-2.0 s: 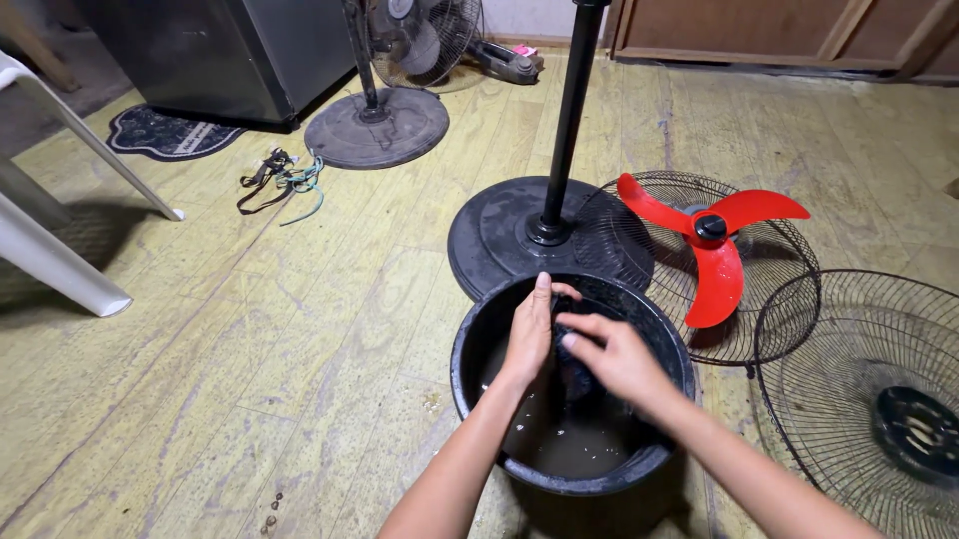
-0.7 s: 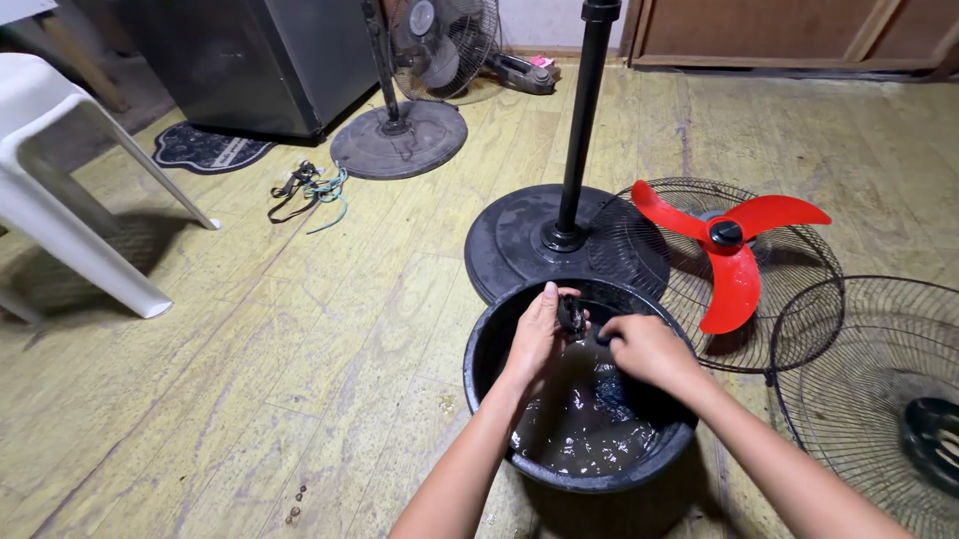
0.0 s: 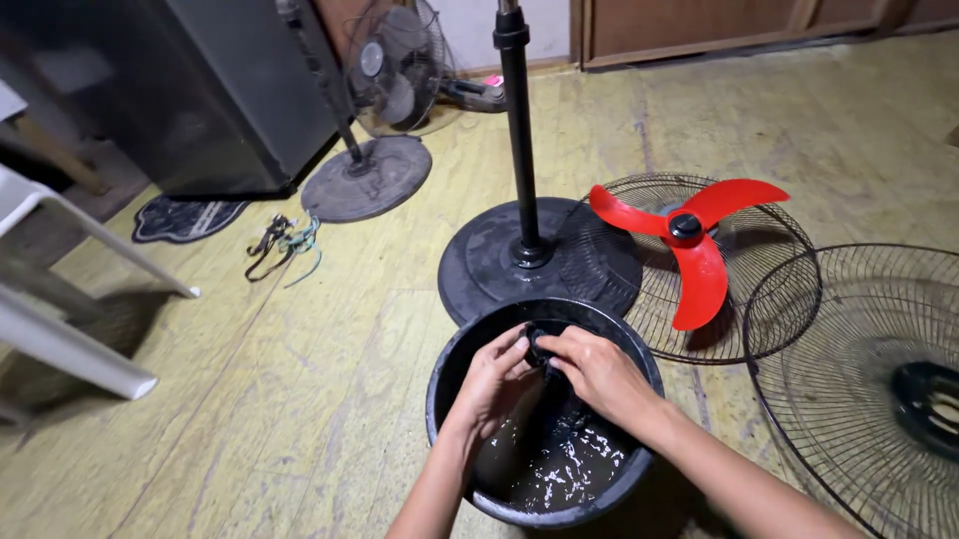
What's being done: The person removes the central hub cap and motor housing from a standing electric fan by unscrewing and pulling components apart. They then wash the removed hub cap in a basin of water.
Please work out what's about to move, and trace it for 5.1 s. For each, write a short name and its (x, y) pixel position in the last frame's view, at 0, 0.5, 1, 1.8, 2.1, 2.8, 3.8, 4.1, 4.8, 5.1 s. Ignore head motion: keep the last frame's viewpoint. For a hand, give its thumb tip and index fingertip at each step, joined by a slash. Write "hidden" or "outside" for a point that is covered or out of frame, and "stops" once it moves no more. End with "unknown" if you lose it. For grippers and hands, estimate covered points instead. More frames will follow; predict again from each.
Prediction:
black plastic ring-shaped hub cap: (539, 346) (543, 344) (546, 339) (540, 339) (541, 344) (521, 341) (520, 345) (521, 339) (545, 355) (536, 354)
dark wet cleaning cloth: (563, 397) (569, 409) (571, 408) (568, 396) (553, 410) (559, 395) (588, 423) (576, 415) (565, 410) (552, 405)
left hand: (525, 344)/(535, 328) (547, 358)/(547, 323) (548, 352)/(554, 324) (536, 348)/(542, 322) (530, 342)/(538, 319) (501, 332)/(524, 314) (517, 335)/(522, 333) (521, 342)/(530, 346) (538, 345)/(552, 334) (525, 337)/(541, 328)
right hand: (559, 367)/(548, 348) (561, 367)/(554, 360) (568, 362)/(557, 354) (554, 355)/(547, 352) (565, 366)/(552, 353) (559, 347)/(554, 346) (586, 414)/(563, 391) (565, 380)/(574, 370) (546, 358)/(549, 366) (537, 377)/(536, 362)

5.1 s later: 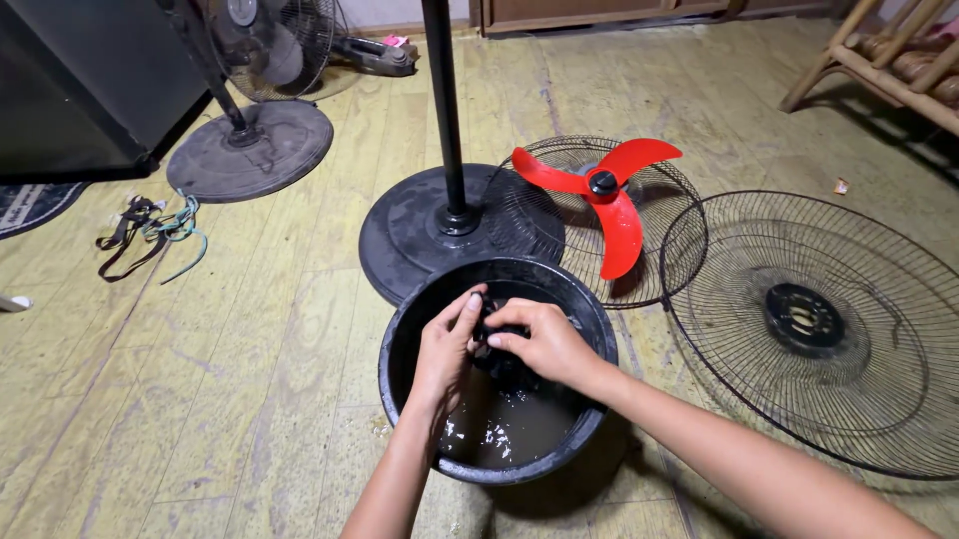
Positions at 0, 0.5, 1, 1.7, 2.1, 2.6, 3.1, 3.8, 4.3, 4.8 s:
dark wet cleaning cloth: (512, 364) (527, 360) (527, 341) (514, 336) (517, 341) (519, 347) (514, 357) (517, 344) (526, 307) (508, 338)
left hand: (477, 300)/(489, 290) (448, 297)/(471, 284) (476, 310)/(482, 286) (500, 317)/(493, 282) (505, 317)/(500, 284) (505, 318)/(500, 287) (500, 318)/(497, 284) (500, 315)/(502, 306) (495, 310)/(496, 297) (486, 307)/(489, 296)
right hand: (495, 339)/(492, 324) (529, 306)/(529, 296) (522, 290)/(517, 272) (503, 294)/(493, 283) (509, 292)/(510, 293) (509, 297)/(505, 295) (506, 299)/(504, 297) (511, 290)/(508, 289) (529, 267)/(526, 267) (501, 282)/(501, 283)

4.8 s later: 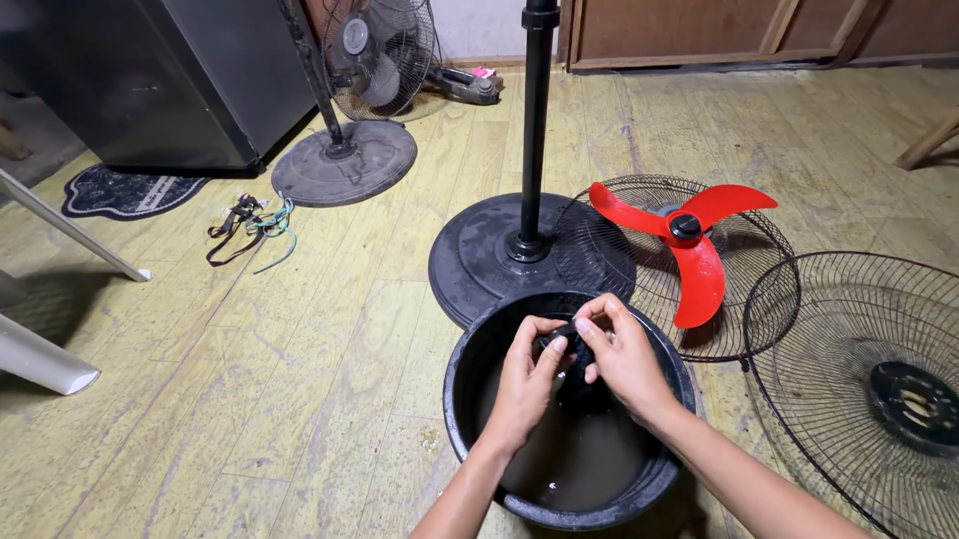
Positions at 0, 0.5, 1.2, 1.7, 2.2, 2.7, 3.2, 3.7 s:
black plastic ring-shaped hub cap: (560, 337) (544, 344) (594, 372) (618, 377) (613, 355) (587, 348) (598, 350) (597, 348)
dark wet cleaning cloth: (581, 377) (587, 394) (655, 414) (676, 428) (647, 372) (614, 397) (638, 409) (635, 419)
left hand: (565, 342)/(568, 331) (549, 333)/(549, 330) (594, 355)/(587, 353) (609, 363)/(605, 370) (585, 340)/(602, 343) (575, 339)/(599, 321) stops
right hand: (581, 319)/(581, 320) (601, 373)/(599, 366) (692, 406)/(685, 392) (697, 382)/(700, 378) (647, 314)/(652, 311) (589, 342)/(594, 339) (602, 340)/(607, 336) (599, 345)/(603, 341)

